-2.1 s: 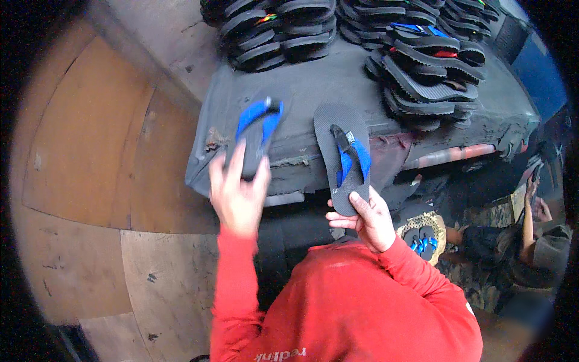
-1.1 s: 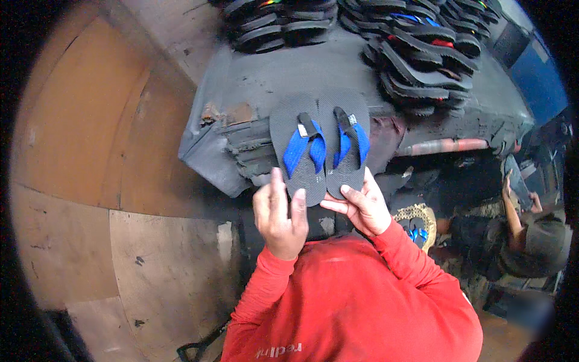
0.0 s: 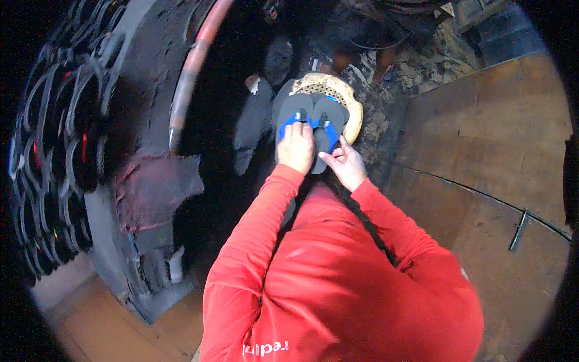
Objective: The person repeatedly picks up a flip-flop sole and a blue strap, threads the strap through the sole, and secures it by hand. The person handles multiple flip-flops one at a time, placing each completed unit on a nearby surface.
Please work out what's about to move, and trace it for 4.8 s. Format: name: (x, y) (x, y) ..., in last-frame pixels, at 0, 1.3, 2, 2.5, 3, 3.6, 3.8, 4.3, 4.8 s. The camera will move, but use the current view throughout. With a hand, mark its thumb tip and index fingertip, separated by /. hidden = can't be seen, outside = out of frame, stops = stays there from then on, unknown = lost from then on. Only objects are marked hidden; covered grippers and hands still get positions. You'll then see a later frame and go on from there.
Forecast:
black flip-flop with blue strap: (294, 119) (310, 112) stops
black flip-flop with blue strap: (326, 132) (331, 114) stops
black flip-flop with blue strap: hidden hidden (49, 282) (220, 281) (199, 270) (211, 269) (205, 263) (202, 274) (201, 272)
left hand: (307, 136)/(304, 130) (206, 215)/(196, 209) (68, 311)/(62, 301) (216, 270)/(213, 264) (196, 260)/(195, 257) (201, 251)/(210, 254) (199, 252)/(203, 249) (209, 270)/(199, 267) (202, 271)/(192, 273)
right hand: (321, 156)/(340, 135) (314, 147)/(304, 110) (308, 142)/(300, 106) (246, 273)/(210, 261) (223, 264)/(207, 260) (221, 266)/(218, 261) (224, 254)/(214, 251) (228, 259)/(206, 264) (205, 250)/(207, 254)

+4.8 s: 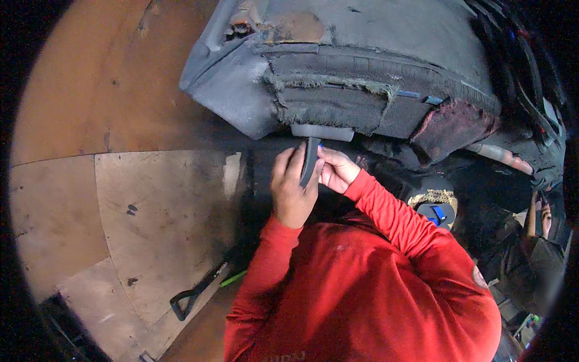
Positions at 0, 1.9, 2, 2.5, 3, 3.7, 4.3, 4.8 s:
black flip-flop with blue strap: (311, 161) (308, 185) (307, 188) (310, 170) (312, 173) (319, 188) (313, 181) (328, 160)
left hand: (315, 164)/(303, 146) (309, 200)/(294, 181) (307, 207)/(291, 188) (325, 166)/(311, 148) (314, 182)/(299, 165) (313, 225)/(297, 202) (327, 166)/(315, 147) (333, 173)/(319, 151)
right hand: (318, 147)/(307, 146) (326, 170)/(313, 160) (325, 175)/(312, 161) (321, 159)/(307, 162) (330, 158)/(320, 156) (326, 189)/(323, 154) (318, 190)/(311, 172) (328, 178)/(326, 156)

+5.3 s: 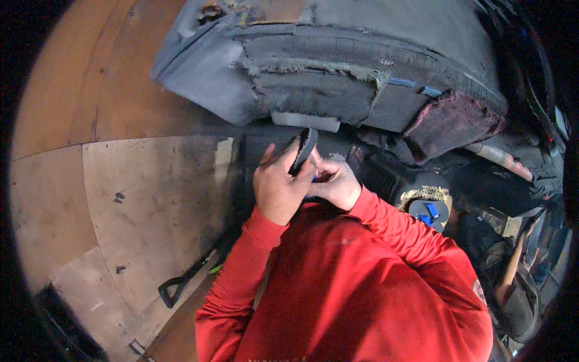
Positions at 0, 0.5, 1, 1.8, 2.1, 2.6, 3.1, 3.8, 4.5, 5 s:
black flip-flop with blue strap: (305, 158) (304, 182) (318, 156) (300, 167) (293, 183) (322, 153) (308, 149) (318, 149) (304, 149) (317, 147)
left hand: (306, 160)/(301, 139) (313, 160)/(311, 149) (317, 174)/(310, 146) (303, 166)/(301, 146) (306, 164)/(304, 151) (318, 173)/(318, 147) (314, 146)/(300, 133) (320, 150)/(312, 136) (310, 143)/(301, 134) (322, 144)/(316, 133)
right hand: (300, 189)/(296, 152) (309, 174)/(300, 156) (322, 171)/(313, 149) (296, 196)/(289, 162) (302, 185)/(294, 150) (328, 174)/(317, 151) (302, 174)/(298, 158) (327, 169)/(317, 149) (321, 132)/(309, 128) (329, 136)/(318, 142)

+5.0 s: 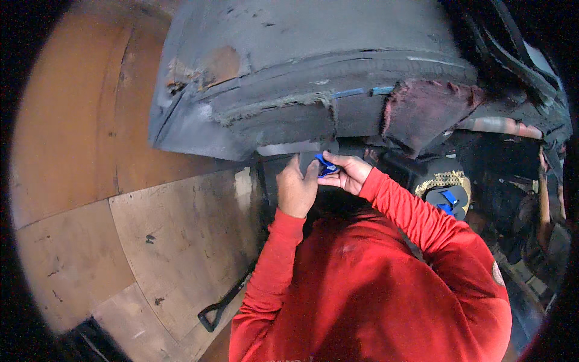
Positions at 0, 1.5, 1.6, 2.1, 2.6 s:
black flip-flop with blue strap: (314, 165) (313, 165) (311, 168) (293, 199) (307, 199)
left hand: (315, 162)/(308, 152) (314, 161)/(307, 156) (308, 159)/(304, 156) (284, 219)/(273, 202) (319, 235)/(301, 215)
right hand: (324, 151)/(317, 158) (320, 152)/(314, 152) (324, 154)/(323, 153) (302, 192)/(310, 164) (315, 203)/(307, 164)

